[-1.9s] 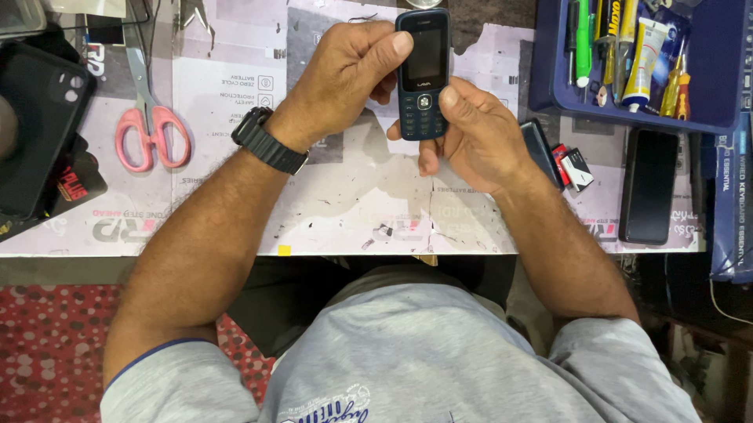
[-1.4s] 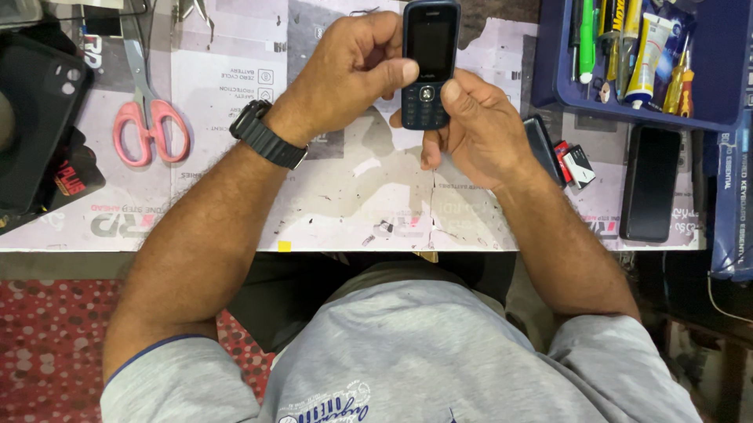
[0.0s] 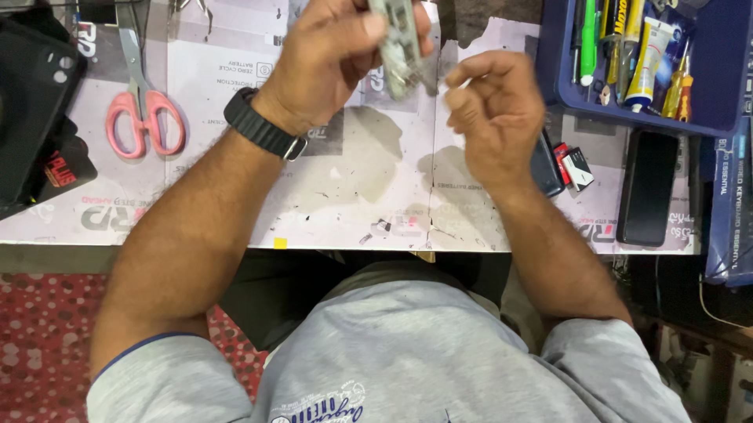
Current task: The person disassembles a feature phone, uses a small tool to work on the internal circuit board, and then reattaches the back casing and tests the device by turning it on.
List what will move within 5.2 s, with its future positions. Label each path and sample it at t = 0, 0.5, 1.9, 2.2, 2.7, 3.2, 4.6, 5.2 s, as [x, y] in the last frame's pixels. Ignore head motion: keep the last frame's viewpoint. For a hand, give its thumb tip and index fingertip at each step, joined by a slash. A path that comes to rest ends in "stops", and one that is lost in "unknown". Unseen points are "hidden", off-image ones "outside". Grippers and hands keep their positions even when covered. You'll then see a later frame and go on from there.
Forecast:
dark blue feature phone: [398, 35] [360, 45] [386, 65] [395, 69] [381, 77] [382, 71] [397, 58] [394, 54]
white and black phone battery: [576, 168] [576, 168] [576, 168] [578, 149] [580, 143] [597, 149] [450, 71] [410, 83]
left hand: [379, 21]/[411, 20] [372, 4]/[384, 29] [393, 42]/[411, 47] [411, 45]/[414, 57] [393, 49]/[405, 60] [391, 33]/[406, 58] [405, 9]/[428, 54] [371, 0]/[420, 60]
right hand: [455, 89]/[470, 67] [462, 63]/[474, 62] [585, 170]/[594, 163] [580, 160]/[595, 137] [572, 164]/[587, 141] [580, 158]/[597, 151] [467, 54]/[465, 50] [431, 82]/[451, 66]

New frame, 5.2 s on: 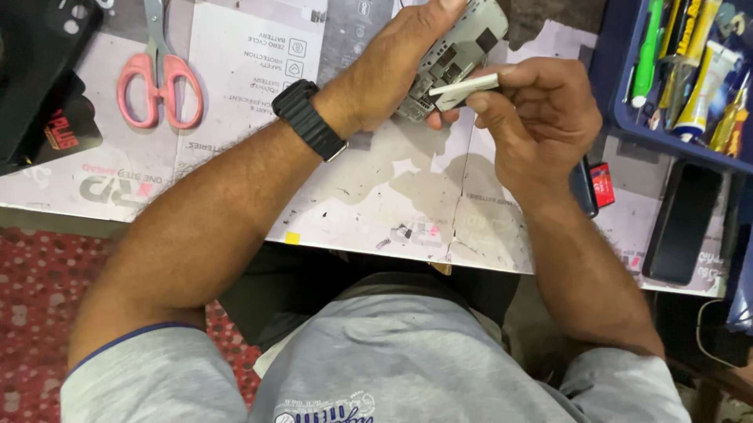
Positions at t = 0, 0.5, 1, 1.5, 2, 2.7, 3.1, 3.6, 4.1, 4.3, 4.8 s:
dark blue feature phone: [454, 56] [464, 69] [469, 69] [461, 29] [471, 45] [471, 53] [470, 56] [470, 59] [472, 58] [471, 59] [468, 63]
left hand: outside/[479, 67] [454, 23]/[485, 65] [484, 63]/[494, 72] outside [471, 34]/[468, 28] [468, 53]/[472, 42] [464, 57]/[466, 49] [461, 67]/[462, 53] [460, 79]/[463, 48] [458, 80]/[463, 43] [455, 87]/[460, 55]
right hand: [483, 92]/[511, 79] [458, 97]/[478, 81] [465, 86]/[482, 88] [461, 86]/[460, 73] [476, 87]/[475, 80] [481, 91]/[486, 88] [479, 94]/[482, 89] [477, 98]/[483, 93] [476, 98]/[475, 88] stops

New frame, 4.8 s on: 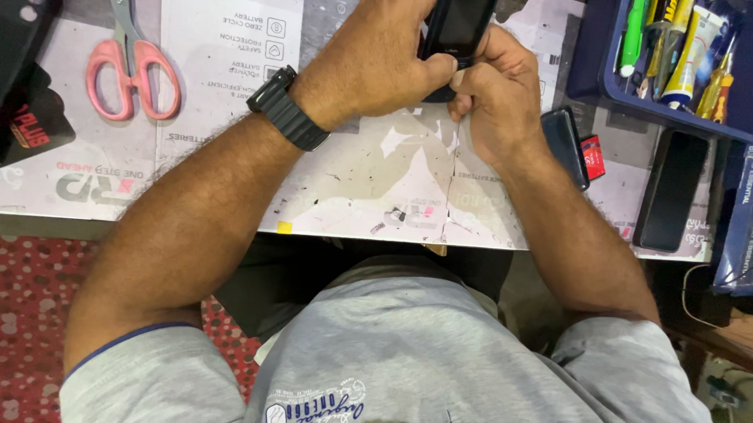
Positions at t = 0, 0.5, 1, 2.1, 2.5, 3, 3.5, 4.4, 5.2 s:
dark blue feature phone: [454, 38] [458, 40] [458, 45] [455, 49] [456, 49] [456, 50] [464, 49] [483, 3] [482, 14]
left hand: [441, 63]/[446, 28] [438, 65]/[438, 39] [439, 70]/[434, 49] [436, 71]/[427, 62] [441, 70]/[427, 61] [442, 69]/[426, 62] [445, 71]/[442, 43] [453, 42]/outside [454, 44]/[480, 10]
right hand: [463, 77]/[458, 64] [463, 79]/[454, 65] [465, 84]/[452, 67] [461, 86]/[449, 70] [459, 86]/[448, 68] [459, 85]/[448, 69] [462, 85]/[450, 65] [471, 70]/[477, 34] [459, 71]/[461, 48]

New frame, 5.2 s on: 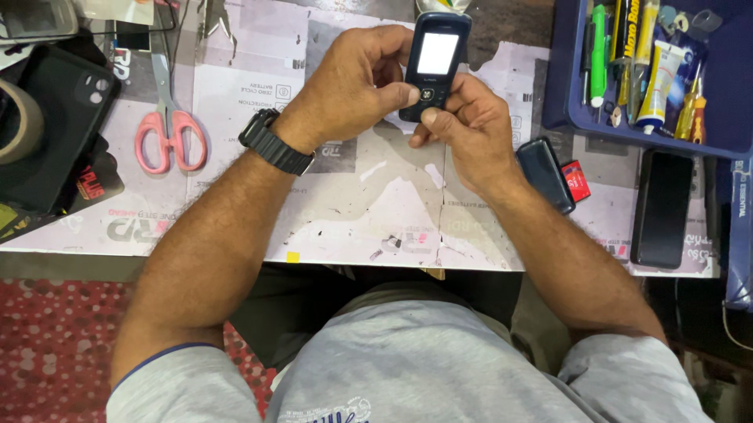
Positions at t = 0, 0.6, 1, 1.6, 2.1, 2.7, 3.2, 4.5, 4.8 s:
dark blue feature phone: [434, 67] [435, 67] [435, 65] [435, 69] [435, 69] [418, 78] [419, 79] [421, 92] [424, 91]
left hand: [415, 92]/[430, 65] [416, 93]/[428, 68] [415, 89]/[431, 55] [417, 92]/[432, 60] [419, 92]/[432, 60] [404, 36]/[399, 40] [397, 49]/[411, 43] [400, 65]/[407, 63] [406, 65]/[414, 55]
right hand: [425, 113]/[424, 94] [425, 112]/[424, 93] [427, 112]/[425, 93] [426, 113]/[426, 95] [425, 113]/[425, 95] [417, 120]/[418, 105] [421, 121]/[417, 103] [433, 126]/[420, 114] [435, 125]/[423, 114]

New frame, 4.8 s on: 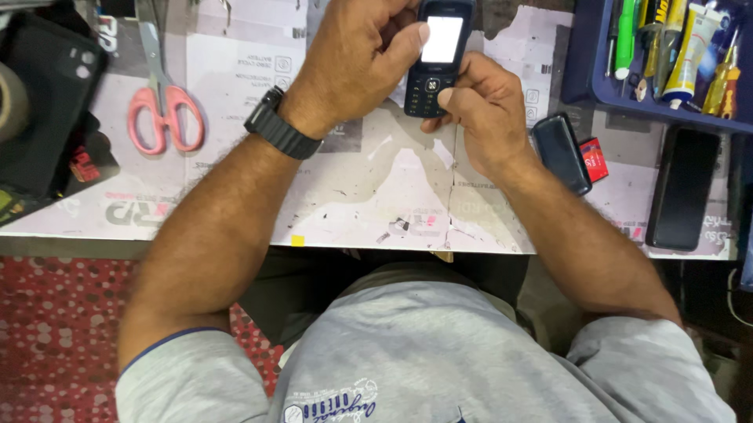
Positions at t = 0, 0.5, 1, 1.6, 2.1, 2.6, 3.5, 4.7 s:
left hand: [419, 27]/[429, 15] [423, 31]/[438, 18] [415, 45]/[441, 18] [416, 45]/[439, 24] [413, 44]/[435, 25] [411, 44]/[436, 25] [409, 46]/[428, 30] [410, 50]/[416, 45]
right hand: [448, 97]/[436, 84] [449, 100]/[435, 86] [451, 101]/[439, 89] [449, 102]/[435, 88] [450, 105]/[436, 90] [438, 102]/[432, 86] [433, 103]/[425, 82] [430, 103]/[421, 82]

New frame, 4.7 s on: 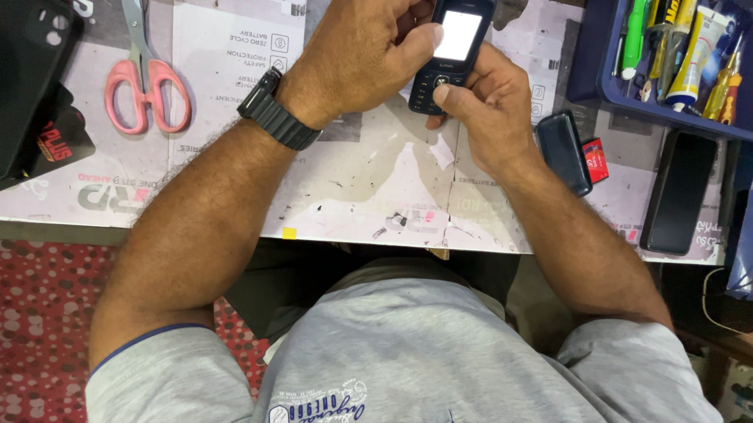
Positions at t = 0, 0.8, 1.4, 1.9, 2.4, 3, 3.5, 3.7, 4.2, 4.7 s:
left hand: [425, 29]/[432, 24] [423, 34]/[428, 27] [426, 38]/[427, 29] [424, 38]/[422, 36] [427, 38]/[422, 41] [428, 37]/[424, 39] [429, 40]/[429, 34] [431, 39]/[427, 38] stops
right hand: [441, 89]/[434, 65] [438, 91]/[432, 67] [436, 92]/[429, 69] [436, 93]/[427, 69] [437, 92]/[428, 66] [437, 92]/[431, 67] [440, 93]/[432, 72] [451, 97]/[433, 71] [460, 97]/[433, 73] [458, 99]/[434, 76]

